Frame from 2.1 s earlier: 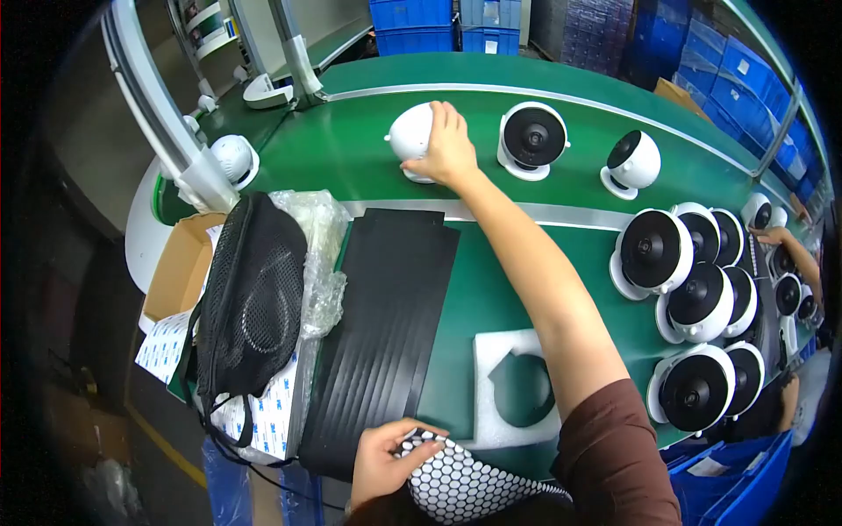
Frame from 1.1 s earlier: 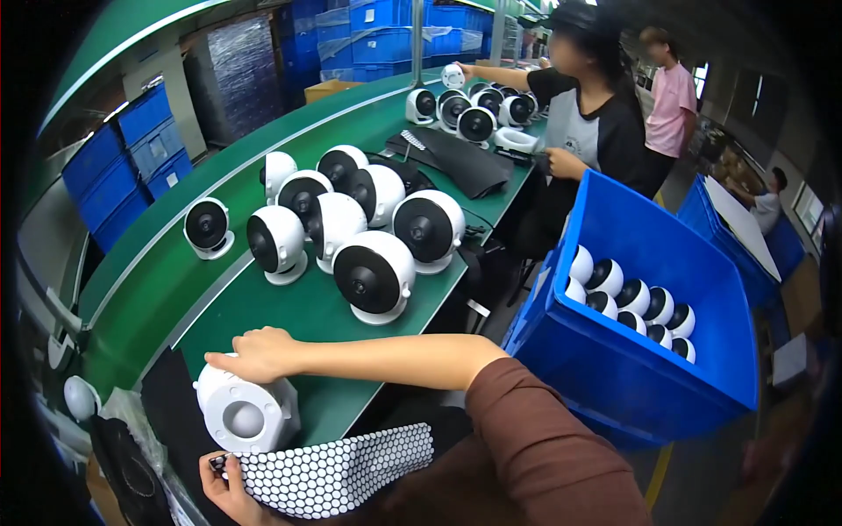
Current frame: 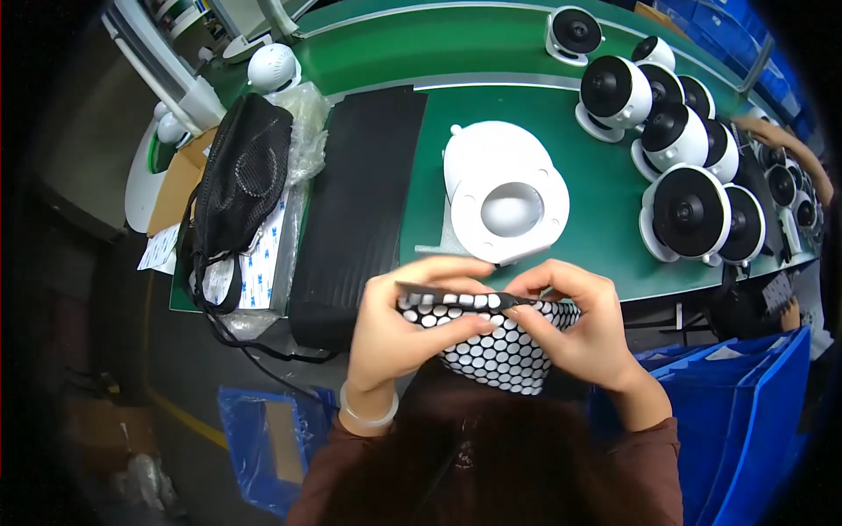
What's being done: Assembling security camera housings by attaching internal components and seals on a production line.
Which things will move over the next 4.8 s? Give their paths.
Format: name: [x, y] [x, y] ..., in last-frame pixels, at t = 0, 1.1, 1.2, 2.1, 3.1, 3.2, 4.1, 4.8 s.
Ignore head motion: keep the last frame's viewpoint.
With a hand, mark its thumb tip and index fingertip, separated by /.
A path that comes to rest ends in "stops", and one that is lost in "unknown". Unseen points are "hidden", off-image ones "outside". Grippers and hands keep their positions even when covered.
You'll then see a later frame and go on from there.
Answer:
sheet of round adhesive pads: [493, 337] [507, 327] [508, 327] [507, 306] [492, 329] [493, 331] [508, 326] [501, 309]
small black round pad: hidden hidden hidden [509, 251] [491, 250] stops
small black round pad: hidden hidden hidden hidden hidden hidden [514, 312] [572, 236]
left hand: [482, 315]/[481, 278] [482, 317]/[493, 296] [482, 314]/[491, 294] [502, 282]/[509, 259] [466, 316]/[477, 296] [467, 317]/[477, 297] [475, 323]/[493, 299] [470, 290]/[468, 268]
right hand: [516, 310]/[514, 294] [535, 315]/[537, 304] [537, 313]/[541, 301] [533, 249]/[535, 238] [539, 313]/[534, 291] [535, 320]/[529, 296] [529, 317]/[533, 304] [585, 237]/[586, 229]

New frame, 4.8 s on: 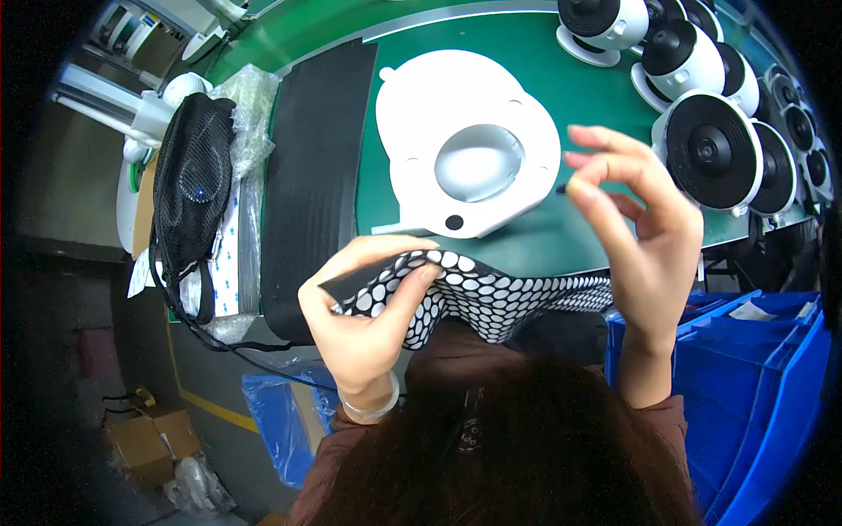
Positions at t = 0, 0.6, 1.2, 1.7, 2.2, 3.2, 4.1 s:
sheet of round adhesive pads: [474, 292] [483, 280] [461, 306] [465, 313] [453, 317] [532, 346] [496, 364]
small black round pad: [562, 189] [548, 179] [542, 167] stops
left hand: [433, 271]/[423, 245] [454, 251]/[422, 210] [431, 294]/[424, 264] [451, 293]/[434, 273] [436, 306]/[421, 280] [462, 344]/[465, 306] [467, 333]/[474, 317]
right hand: [579, 191]/[579, 179] [559, 171]/[564, 163] [528, 289]/[516, 257] [510, 312]/[500, 286] [511, 340]/[485, 249] [545, 359]/[546, 297] [530, 332]/[535, 306]

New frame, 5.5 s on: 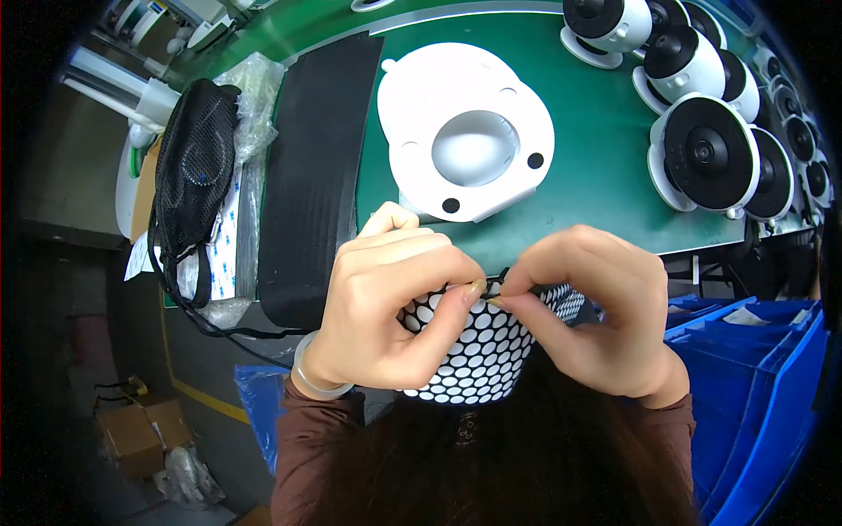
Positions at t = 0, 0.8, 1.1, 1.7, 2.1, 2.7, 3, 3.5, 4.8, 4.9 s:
sheet of round adhesive pads: [480, 342] [495, 298] [497, 300] [467, 339] [465, 339] [467, 348] [472, 348] [472, 347] [473, 318] [484, 311]
small black round pad: hidden hidden hidden hidden hidden [481, 301] [484, 295] [484, 285] [512, 270] [518, 183]
left hand: [455, 301]/[458, 288] [442, 237]/[443, 232] [445, 236]/[445, 230] [412, 294]/[420, 285] [430, 324]/[442, 288] [442, 313]/[441, 298] [451, 294]/[447, 291] [446, 285]/[445, 285] [449, 252]/[436, 259] [441, 223]/[420, 226]
right hand: [519, 298]/[523, 284] [537, 102]/[539, 98] [536, 108]/[547, 101] [508, 298]/[492, 254] [513, 324]/[500, 307] [513, 311]/[505, 297] [520, 302]/[515, 285] [514, 295]/[510, 279] [533, 257]/[531, 238] [525, 189]/[527, 167]

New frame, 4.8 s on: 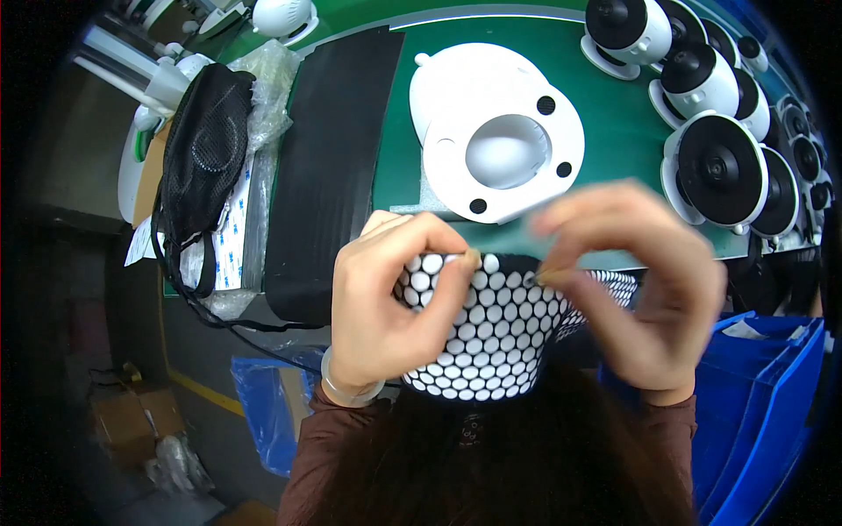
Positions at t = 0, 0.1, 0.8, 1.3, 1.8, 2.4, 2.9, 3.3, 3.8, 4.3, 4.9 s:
white round camera housing: [495, 131] [496, 128] [465, 111] [480, 115] outside outside outside stops
sheet of round adhesive pads: [489, 323] [500, 317] [493, 308] [493, 308] [427, 306] [414, 310] [409, 307] [423, 317] [455, 297] [445, 324] [488, 324]
white round camera housing: [283, 16] [283, 16] [283, 16] [283, 16] [283, 16] [283, 16] outside outside [500, 128] [463, 118] [469, 121]
small black round pad: [537, 279] [550, 195] [460, 152] [470, 149] hidden hidden hidden hidden hidden hidden hidden
left hand: [468, 256]/[455, 263] [460, 227]/[440, 230] [466, 191]/[456, 202] [471, 192]/[458, 205] [361, 206]/[377, 214] [362, 243]/[377, 241] [341, 235]/[356, 252] [394, 256]/[393, 242] [450, 225]/[442, 215] [430, 265]/[421, 251] [477, 281]/[474, 263]
right hand: [556, 266]/[556, 248] [555, 200]/[558, 179] [495, 149]/[493, 131] [484, 144]/[479, 93] outside [521, 5]/[505, 1] outside outside [518, 11]/[496, 36] [490, 189]/[455, 57] [543, 290]/[531, 275]

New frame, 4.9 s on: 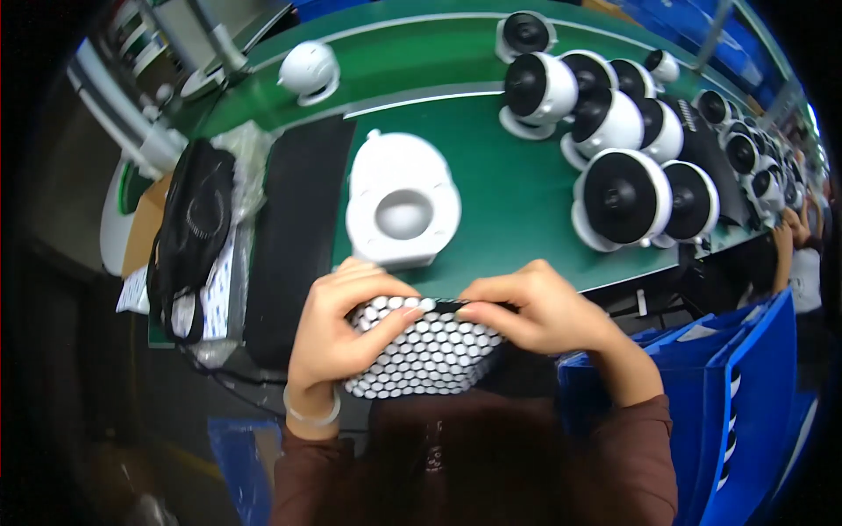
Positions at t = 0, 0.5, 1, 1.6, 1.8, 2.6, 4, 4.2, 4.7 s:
sheet of round adhesive pads: [424, 348] [412, 358] [422, 355] [430, 377] [412, 372] [403, 344] [413, 370] [418, 368] [417, 376]
white round camera housing: [309, 70] [309, 70] [309, 70] [309, 70] [309, 70] [429, 33] [539, 150] stops
left hand: [411, 316]/[408, 303] [409, 315]/[409, 307] [406, 307]/[405, 302] [409, 349]/[409, 335] [391, 346]/[390, 333] [364, 339]/[363, 332] [377, 346]/[380, 334] [387, 348]/[390, 334] [390, 349]/[389, 338]
right hand: [464, 319]/[456, 311] [455, 310]/[451, 300] [449, 306]/[446, 294] [666, 94]/[670, 85] [700, 86]/[698, 93] [387, 72]/[411, 23] [651, 99]/[661, 77] [721, 128]/[736, 106] [598, 101]/[590, 77]

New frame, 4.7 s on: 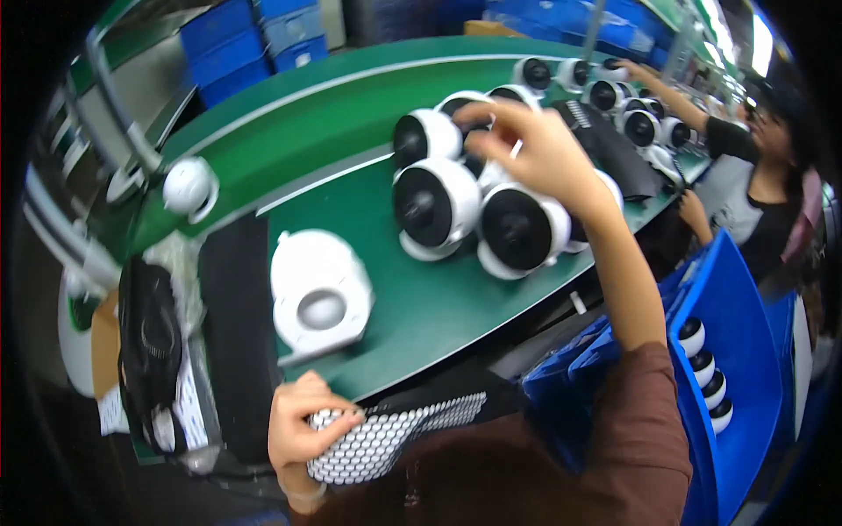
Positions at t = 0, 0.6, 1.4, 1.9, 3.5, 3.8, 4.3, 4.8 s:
sheet of round adhesive pads: [384, 437] [375, 419] [369, 431] [382, 428] [448, 419] [472, 410] [444, 404] [445, 411]
white round camera housing: [191, 187] [191, 187] [191, 187] [191, 187] [813, 173] hidden hidden hidden
left hand: [353, 419]/[349, 410] [339, 399]/[330, 377] [366, 403]/[363, 397] [365, 395]/[365, 394] [352, 422]/[343, 429] [373, 386]/[371, 393] [373, 343]/[369, 355] [352, 376]/[342, 390]
right hand: [485, 149]/[475, 126] [391, 379]/[388, 371] [395, 389]/[387, 378] [394, 387]/[382, 377] unknown

